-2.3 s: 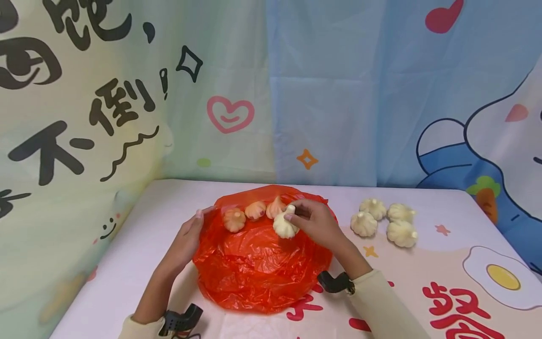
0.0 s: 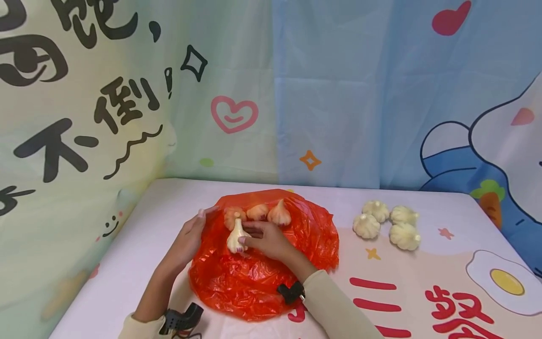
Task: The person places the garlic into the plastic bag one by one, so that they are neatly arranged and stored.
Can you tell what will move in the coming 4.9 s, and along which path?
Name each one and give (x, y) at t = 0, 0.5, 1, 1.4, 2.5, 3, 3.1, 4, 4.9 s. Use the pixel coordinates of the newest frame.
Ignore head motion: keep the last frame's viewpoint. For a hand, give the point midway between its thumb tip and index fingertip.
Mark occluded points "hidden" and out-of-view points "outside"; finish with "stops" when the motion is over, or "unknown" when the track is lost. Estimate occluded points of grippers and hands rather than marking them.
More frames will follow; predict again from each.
white garlic bulb: (367, 226) (367, 226) (367, 226) (367, 226) (367, 226) (367, 226) (367, 226) (365, 228) (347, 221)
right hand: (248, 229) (255, 232) (264, 228) (280, 225) (368, 206) (367, 211) (366, 214) (368, 219) (351, 208)

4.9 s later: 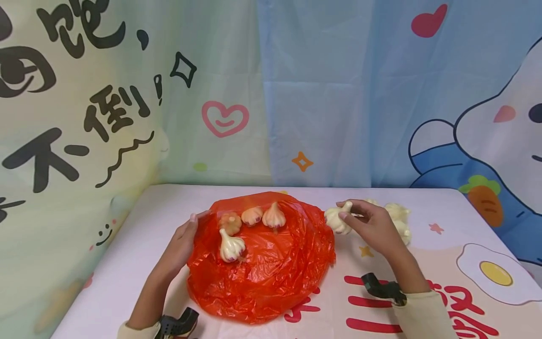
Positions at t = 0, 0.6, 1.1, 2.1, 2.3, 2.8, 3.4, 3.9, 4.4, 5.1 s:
white garlic bulb: (338, 219) (310, 218) (286, 226) (261, 234) (257, 238) (255, 239) (255, 240) (257, 246) stops
right hand: (343, 207) (316, 208) (292, 215) (267, 222) (262, 225) (259, 226) (265, 225) (272, 230) (284, 230) (317, 232)

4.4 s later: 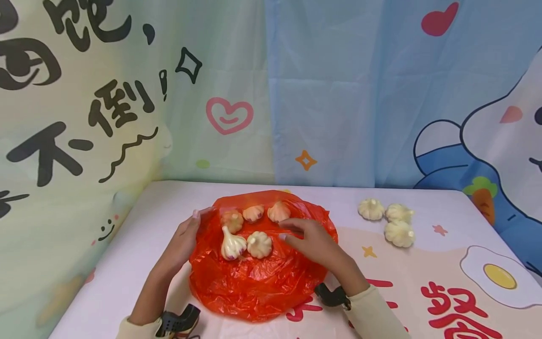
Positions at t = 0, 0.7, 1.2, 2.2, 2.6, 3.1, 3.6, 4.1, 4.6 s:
white garlic bulb: (399, 234) (399, 234) (399, 234) (399, 234) (399, 234) (400, 233) (401, 234) (397, 227) (378, 231)
right hand: (287, 229) (320, 232) (345, 230) (404, 217) (408, 223) (406, 228) (409, 226) (409, 218) (390, 217)

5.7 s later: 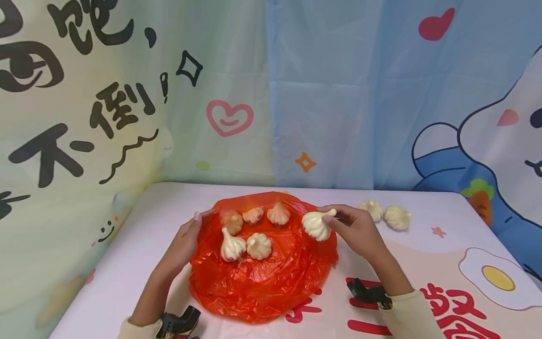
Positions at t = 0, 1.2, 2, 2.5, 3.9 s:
white garlic bulb: (317, 224) (283, 236) stops
right hand: (327, 212) (288, 226) (287, 225) (303, 221) (371, 192)

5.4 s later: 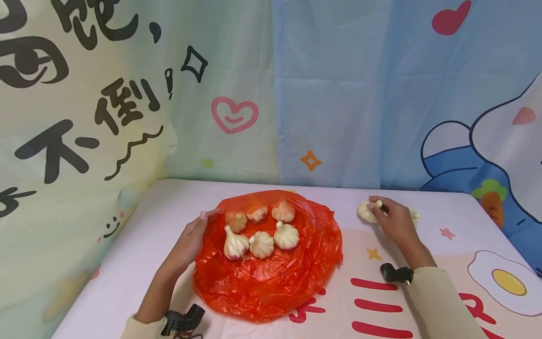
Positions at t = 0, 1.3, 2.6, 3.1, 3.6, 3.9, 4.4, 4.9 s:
white garlic bulb: (368, 211) (346, 203) (281, 255) (265, 259) (263, 257) (260, 262) (259, 265) (261, 268)
right hand: (374, 201) (350, 195) (283, 244) (267, 248) (264, 249) (261, 256) (264, 253) (285, 248)

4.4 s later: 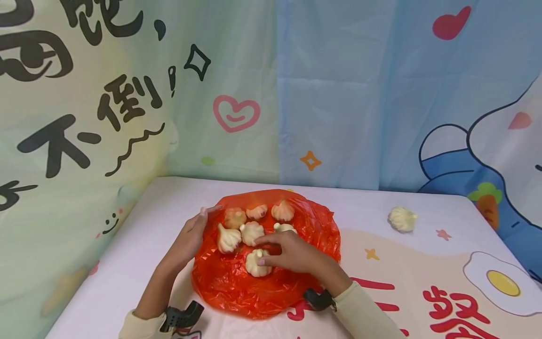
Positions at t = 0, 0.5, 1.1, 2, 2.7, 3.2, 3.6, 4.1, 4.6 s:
white garlic bulb: (402, 219) (402, 219) (402, 219) (402, 219) (402, 219) (402, 219) (402, 219) (395, 220) (388, 217)
right hand: (263, 251) (284, 247) (323, 238) (396, 226) (423, 220) (408, 211) (404, 208) (396, 212) (388, 209)

